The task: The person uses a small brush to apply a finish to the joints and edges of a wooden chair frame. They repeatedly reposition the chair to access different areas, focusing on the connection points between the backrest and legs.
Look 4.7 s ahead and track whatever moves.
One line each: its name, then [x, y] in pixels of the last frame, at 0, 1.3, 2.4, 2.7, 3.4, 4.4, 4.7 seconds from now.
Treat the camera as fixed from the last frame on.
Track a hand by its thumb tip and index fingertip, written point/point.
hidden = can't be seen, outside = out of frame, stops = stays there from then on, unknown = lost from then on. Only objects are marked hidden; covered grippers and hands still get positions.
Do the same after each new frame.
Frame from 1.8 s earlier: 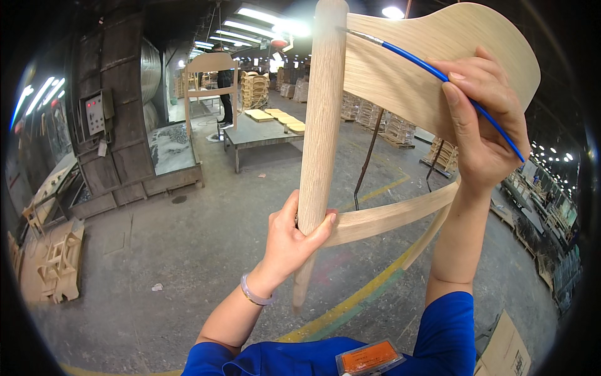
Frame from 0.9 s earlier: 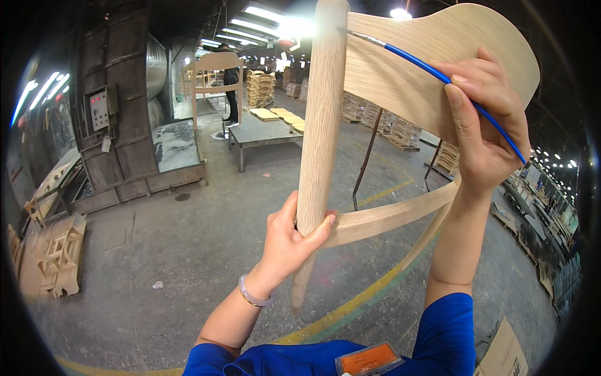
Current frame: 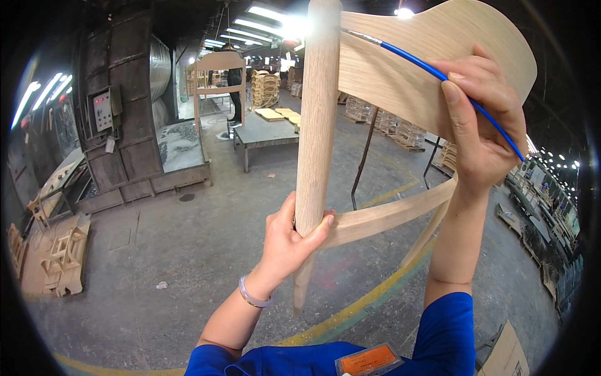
thin blue paintbrush: [446, 79] hidden [405, 67] [395, 63] [383, 64] [290, 61] [284, 62]
light wooden chair back frame: [399, 103] [382, 96] [368, 90] [363, 88] [353, 87] [330, 93] [325, 90]
left hand: [331, 219]/[318, 199] [320, 210]/[307, 190] [314, 202]/[300, 188] [309, 198]/[296, 186] [305, 191]/[292, 180] [280, 159]/[269, 158] [275, 154]/[266, 153]

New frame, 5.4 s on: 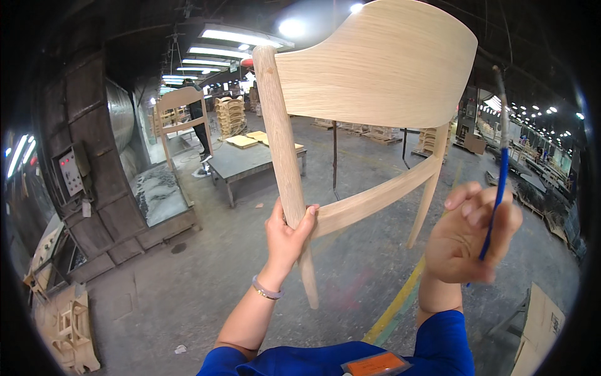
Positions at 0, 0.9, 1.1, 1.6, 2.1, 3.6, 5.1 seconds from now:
thin blue paintbrush: [503, 164] [359, 78] [345, 80] [336, 83] [331, 83] [308, 81] hidden
light wooden chair back frame: [366, 113] [338, 104] [329, 101] [319, 102] [313, 102] [301, 101] [281, 150]
left hand: [311, 209]/[301, 200] [295, 220]/[282, 211] [292, 219]/[278, 212] [289, 213]/[275, 206] [288, 209]/[274, 204] [277, 203]/[263, 197] [361, 356]/[355, 356]
right hand: [480, 287]/[494, 197] [362, 83]/[364, 76] [353, 85]/[353, 79] [343, 87]/[345, 83] [337, 87]/[339, 81] [315, 83]/[315, 79] outside

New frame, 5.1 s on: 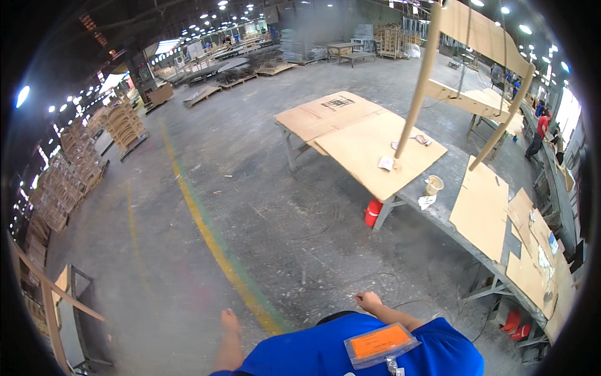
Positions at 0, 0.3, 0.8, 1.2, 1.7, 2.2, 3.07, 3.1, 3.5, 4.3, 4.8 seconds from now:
thin blue paintbrush: hidden [410, 289] [440, 367] [412, 360] [431, 354] hidden hidden hidden hidden hidden [468, 257]
light wooden chair back frame: [472, 75] [472, 75] [472, 75] [472, 75] [472, 75] [472, 75] [472, 75] [472, 75] [472, 75] [472, 75] [433, 53]
small gray stick-like tool: hidden [301, 307] [380, 259] [422, 223] [460, 220] stops
left hand: [230, 308]/[232, 312] [293, 290]/[295, 294] [375, 263]/[373, 266] [428, 217]/[428, 218] [427, 245]/[426, 246] [420, 253]/[421, 251] [378, 256]/[382, 253] [372, 256]/[376, 253] [334, 239]/[332, 242] [397, 97]/[408, 100] [403, 122]/[414, 131]
right hand: [358, 298]/[357, 297] [408, 291]/[406, 290] [441, 364]/[438, 366] [416, 359]/[413, 360] [434, 351]/[431, 353] [430, 345]/[425, 348] [426, 329]/[424, 331] [423, 330]/[421, 332] [406, 328]/[404, 331] [427, 326]/[426, 328] [471, 255]/[466, 258]

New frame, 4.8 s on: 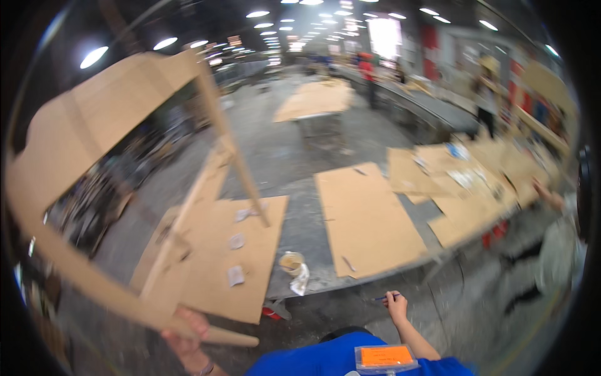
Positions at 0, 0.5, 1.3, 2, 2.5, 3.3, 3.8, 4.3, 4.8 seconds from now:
thin blue paintbrush: [387, 297] [210, 150] [164, 30] [171, 76] [210, 110] [143, 39] [131, 51] [114, 52] [98, 71]
light wooden chair back frame: [131, 179] [144, 162] [128, 129] [104, 143] [102, 134] [94, 166] [79, 178] [79, 178] [79, 183]
left hand: [158, 335]/[185, 313] [186, 306]/[199, 298] [214, 254]/[190, 229] [200, 258]/[179, 235] [214, 227]/[195, 215] [203, 241]/[183, 229] [184, 256]/[165, 251] [182, 258]/[163, 254] [180, 263]/[160, 256]
right hand: [388, 294]/[385, 298] [235, 173]/[226, 145] [156, 35]/[169, 0] [156, 76]/[155, 58] [187, 101]/[182, 88] [136, 40]/[137, 35] [113, 59]/[121, 51] [102, 56]/[107, 59] [85, 76]/[95, 75]

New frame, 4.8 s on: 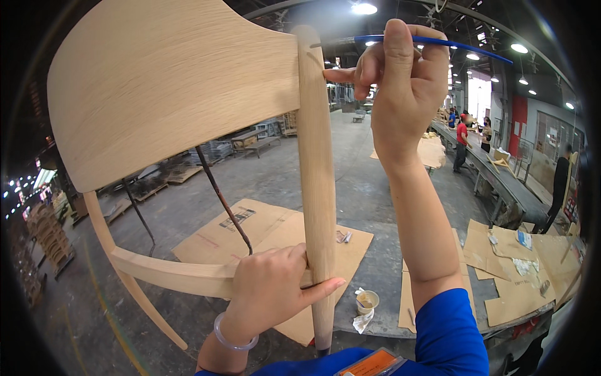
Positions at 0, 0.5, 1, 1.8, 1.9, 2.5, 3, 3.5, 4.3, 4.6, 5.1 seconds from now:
thin blue paintbrush: [413, 39] [387, 31] [383, 30] [427, 213] [445, 202] [478, 183] [408, 39] outside outside outside outside
light wooden chair back frame: [195, 136] [183, 140] [179, 143] [164, 146] [165, 147] [208, 199] [114, 141] [88, 162] [70, 168] [65, 169] [58, 171]
left hand: [339, 284]/[305, 268] [330, 285]/[293, 269] [329, 283]/[293, 268] [283, 284]/[254, 266] [269, 280]/[246, 263] [256, 264]/[229, 241] [298, 276]/[258, 255] [272, 299]/[232, 282] [261, 321]/[215, 306] [255, 326]/[207, 308] [244, 329]/[199, 309]
right hand: [399, 28]/[389, 35] [369, 21]/[362, 30] [366, 19]/[357, 29] [416, 194]/[416, 185] [439, 183]/[434, 177] [475, 173]/[476, 167] [406, 39]/[388, 28] outside outside outside outside

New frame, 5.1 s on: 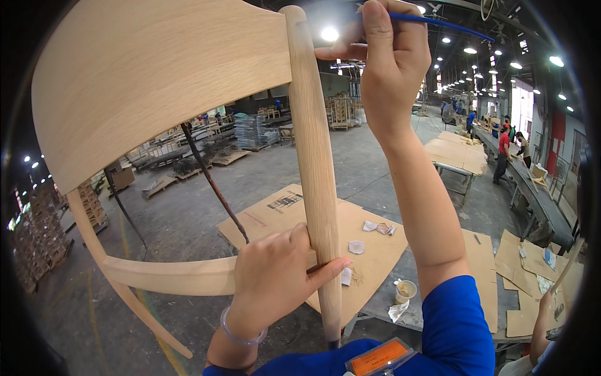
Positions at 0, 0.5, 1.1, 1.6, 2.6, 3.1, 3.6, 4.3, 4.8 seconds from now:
thin blue paintbrush: [401, 17] [393, 14] [386, 9] [379, 2] outside outside outside outside outside
light wooden chair back frame: [178, 113] [172, 116] [165, 117] [156, 118] [140, 121] [132, 120] [120, 122] [108, 128] [99, 130]
left hand: [350, 264]/[305, 250] [342, 264]/[296, 253] [337, 266]/[290, 254] [331, 266]/[285, 253] [324, 264]/[280, 253] [324, 267]/[280, 251] [317, 271]/[272, 257] [306, 270]/[260, 257] [301, 265]/[252, 257]
right hand: [373, 4]/[365, 12] [365, 3]/[358, 9] outside/[352, 6] outside outside outside outside outside outside

